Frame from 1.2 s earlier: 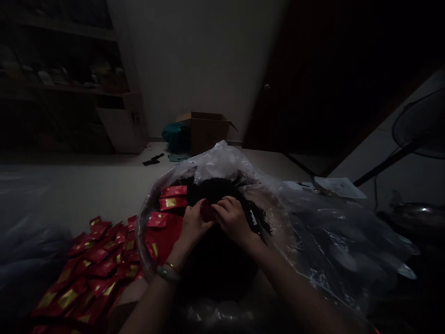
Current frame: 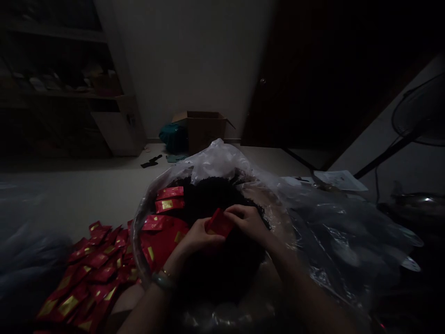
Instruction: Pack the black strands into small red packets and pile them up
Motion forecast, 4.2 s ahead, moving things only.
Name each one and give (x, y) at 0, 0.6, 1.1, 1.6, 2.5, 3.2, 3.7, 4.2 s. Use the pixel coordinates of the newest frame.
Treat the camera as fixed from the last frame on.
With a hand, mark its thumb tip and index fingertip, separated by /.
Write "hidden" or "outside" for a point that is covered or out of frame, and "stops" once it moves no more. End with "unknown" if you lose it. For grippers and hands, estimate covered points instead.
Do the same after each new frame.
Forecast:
small red packet with gold label: (219, 225) (219, 224) (220, 224) (215, 230) (220, 232) (223, 233) (216, 220) (216, 223)
left hand: (226, 240)/(224, 227) (227, 246)/(226, 223) (222, 247)/(224, 233) (221, 235)/(221, 229) (228, 248)/(227, 240) (228, 252)/(228, 241) (221, 232)/(220, 219) (219, 218)/(221, 216)
right hand: (225, 214)/(222, 215) (227, 209)/(228, 211) (227, 211)/(223, 204) (228, 233)/(223, 237) (229, 241)/(221, 235) (228, 248)/(227, 245) (233, 215)/(231, 210) (223, 214)/(223, 213)

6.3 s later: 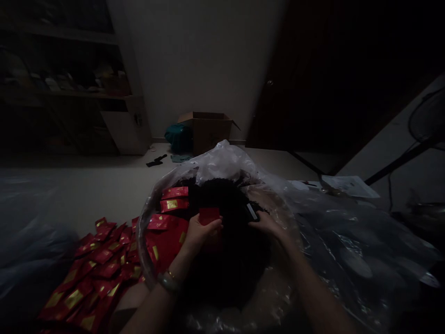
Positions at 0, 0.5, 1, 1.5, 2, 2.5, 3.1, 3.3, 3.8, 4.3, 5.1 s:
small red packet with gold label: (210, 225) (220, 230) (226, 229) (227, 230) (225, 223) (225, 228) (224, 228) (224, 228) (224, 227) (223, 228) (214, 231)
black handheld heat sealer: hidden (233, 222) (240, 211) (240, 214) (236, 218) (237, 213) (237, 212) (237, 212) (237, 213) (236, 213) (236, 221)
left hand: (223, 220)/(218, 217) (233, 237)/(229, 229) (229, 252)/(227, 244) (229, 251)/(227, 240) (230, 235)/(229, 228) (231, 238)/(230, 229) (231, 237)/(230, 228) (231, 237)/(230, 228) (229, 235)/(229, 225) (230, 237)/(229, 227) (217, 214)/(217, 215)

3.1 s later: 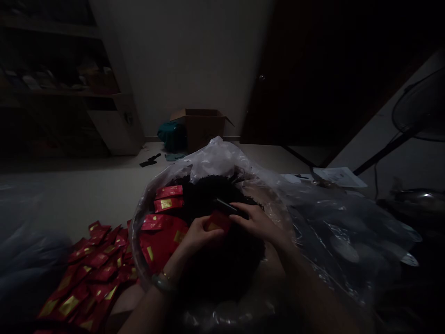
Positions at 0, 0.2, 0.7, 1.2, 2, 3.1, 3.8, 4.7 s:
small red packet with gold label: (218, 225) (218, 225) (218, 224) (217, 225) (208, 228) hidden hidden hidden
black handheld heat sealer: (230, 208) (230, 208) (230, 209) (229, 210) (231, 217) (235, 226) stops
left hand: (225, 233)/(224, 225) (225, 233)/(224, 225) (223, 231)/(223, 221) (224, 233)/(223, 223) (210, 211)/(211, 212) (206, 222)/(208, 227) (180, 225)/(183, 220) (178, 226)/(179, 225)
right hand: (230, 217)/(224, 209) (230, 218)/(225, 210) (231, 217)/(227, 209) (231, 218)/(226, 211) (231, 222)/(231, 218) (242, 212)/(242, 212) (218, 234)/(210, 228) (222, 239)/(216, 238)

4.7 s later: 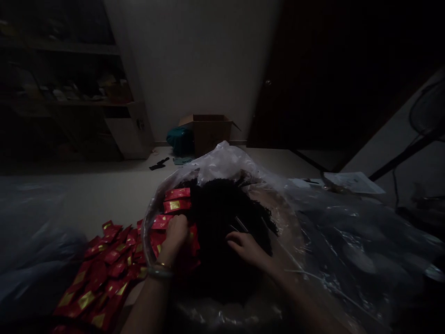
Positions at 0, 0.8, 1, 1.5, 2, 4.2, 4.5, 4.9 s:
small red packet with gold label: hidden (221, 229) (221, 230) (227, 228) (230, 225) (226, 227) (210, 213) (204, 209)
left hand: (186, 227)/(186, 226) (218, 223)/(221, 219) (217, 222)/(220, 219) (219, 225)/(224, 222) (220, 224)/(224, 223) (217, 234)/(225, 217) (212, 220)/(208, 205) (209, 214)/(201, 199)
right hand: (228, 241)/(222, 239) (229, 224)/(227, 209) (232, 224)/(228, 211) (231, 224)/(233, 232) (230, 230)/(227, 228) (242, 212)/(218, 227) (242, 217)/(233, 218) (225, 252)/(223, 217)

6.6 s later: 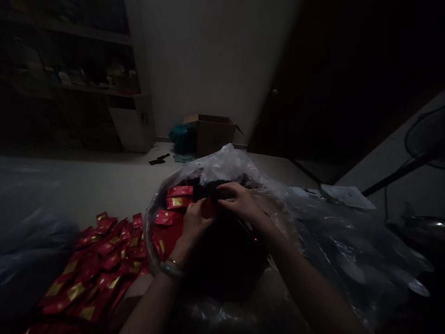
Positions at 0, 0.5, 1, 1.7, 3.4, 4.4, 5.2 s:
small red packet with gold label: (208, 208) (209, 209) (206, 206) (206, 206) (212, 214) (216, 232) (221, 233)
left hand: (213, 214)/(208, 199) (216, 214)/(210, 198) (210, 209)/(204, 197) (210, 210)/(204, 197) (216, 219)/(215, 209) (221, 211)/(219, 213) (226, 219)/(224, 223)
right hand: (219, 201)/(214, 190) (226, 200)/(222, 190) (228, 201)/(225, 196) (219, 215)/(219, 209) (220, 214)/(218, 214) (222, 212)/(222, 213) (229, 222)/(228, 224)

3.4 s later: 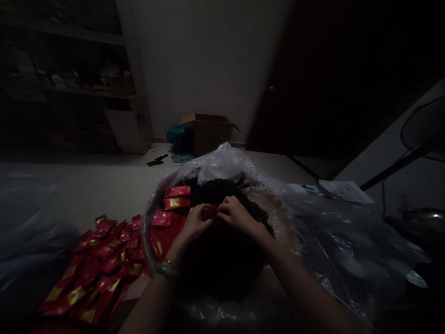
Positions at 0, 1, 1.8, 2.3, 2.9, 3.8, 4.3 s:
small red packet with gold label: (209, 213) (214, 232) (219, 233) (218, 220) (215, 217) (222, 225) (222, 231)
black handheld heat sealer: hidden hidden hidden hidden (249, 205) (236, 217) (236, 217)
left hand: (213, 218)/(212, 208) (218, 210)/(216, 213) (224, 219)/(221, 222) (229, 226)/(223, 219) (226, 225)/(220, 215) (230, 238)/(229, 228) (230, 237)/(229, 230)
right hand: (217, 214)/(215, 214) (219, 212)/(219, 212) (226, 221)/(226, 223) (240, 208)/(234, 206) (245, 212)/(244, 203) (235, 228)/(231, 213) (235, 225)/(230, 218)

